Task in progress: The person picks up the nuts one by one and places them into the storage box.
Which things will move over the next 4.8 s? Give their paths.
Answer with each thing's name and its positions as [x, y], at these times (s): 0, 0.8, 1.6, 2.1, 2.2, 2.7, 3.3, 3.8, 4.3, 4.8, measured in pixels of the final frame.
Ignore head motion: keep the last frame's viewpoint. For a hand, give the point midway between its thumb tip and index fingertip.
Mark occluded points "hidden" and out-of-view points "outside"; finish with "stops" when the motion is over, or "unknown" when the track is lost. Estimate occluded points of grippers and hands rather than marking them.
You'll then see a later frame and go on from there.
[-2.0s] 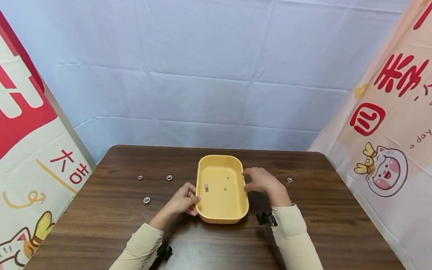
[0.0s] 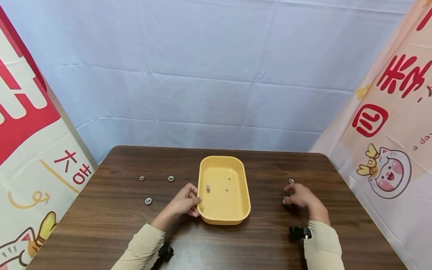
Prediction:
silver hex nut: [285, 198] [285, 198] [286, 200] [290, 196] [289, 195] [288, 193] [279, 190] [267, 185] [258, 182] [250, 180]
right hand: [289, 196] [291, 199] [291, 202] [294, 197] [294, 195] [292, 194] [283, 191] [272, 185] [261, 182] [254, 180]

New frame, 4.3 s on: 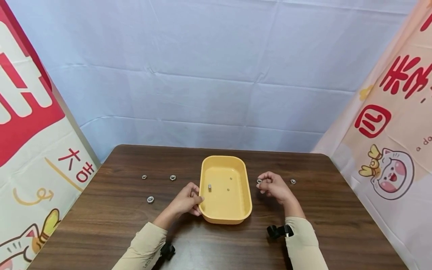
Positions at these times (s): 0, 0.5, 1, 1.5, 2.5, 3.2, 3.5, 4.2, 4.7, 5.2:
silver hex nut: [259, 181] [252, 180] [248, 176] [243, 172] hidden [226, 196] stops
right hand: [263, 182] [256, 180] [252, 176] [247, 173] [240, 178] [233, 182] [229, 183] [235, 180] [245, 177] [254, 179]

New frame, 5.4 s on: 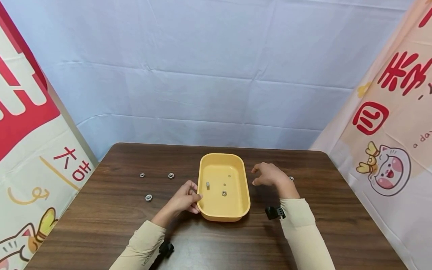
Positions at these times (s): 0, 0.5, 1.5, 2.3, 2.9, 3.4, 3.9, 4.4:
right hand: [257, 178] [267, 182] [286, 189] [296, 181] [299, 178] [296, 179] [294, 182] [293, 182]

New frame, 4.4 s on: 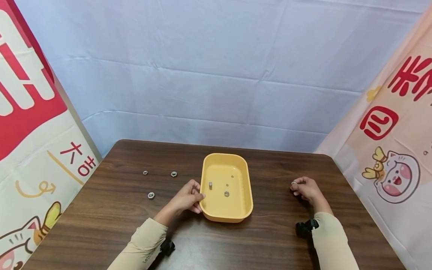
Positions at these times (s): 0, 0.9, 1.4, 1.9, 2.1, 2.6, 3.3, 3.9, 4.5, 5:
silver hex nut: [294, 184] [288, 181] [278, 179] [270, 179] [267, 178] [259, 176] [250, 170] [240, 169] [236, 178] [232, 186]
right hand: [297, 184] [291, 182] [283, 181] [275, 181] [272, 180] [264, 178] [255, 172] [245, 170] [242, 178] [242, 180]

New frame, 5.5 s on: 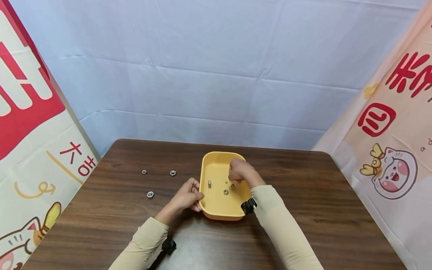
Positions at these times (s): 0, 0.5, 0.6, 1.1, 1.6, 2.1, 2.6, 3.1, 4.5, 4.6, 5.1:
left hand: [207, 192] [207, 192] [207, 193] [207, 192] [206, 192] [207, 192] [206, 192] [207, 192] [205, 194] [204, 195] [196, 196]
right hand: [238, 177] [232, 178] [233, 178] [240, 181] [244, 181] [249, 180] [253, 187] [254, 194] stops

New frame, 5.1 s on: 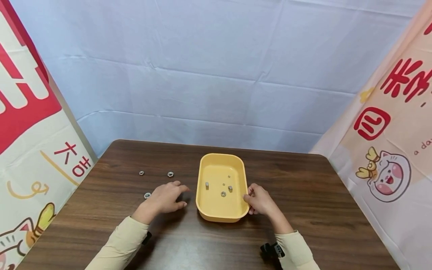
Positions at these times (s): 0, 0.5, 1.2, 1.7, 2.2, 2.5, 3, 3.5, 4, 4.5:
left hand: [193, 197] [183, 196] [175, 193] [167, 193] [162, 193] [160, 194] [153, 195] [153, 196] stops

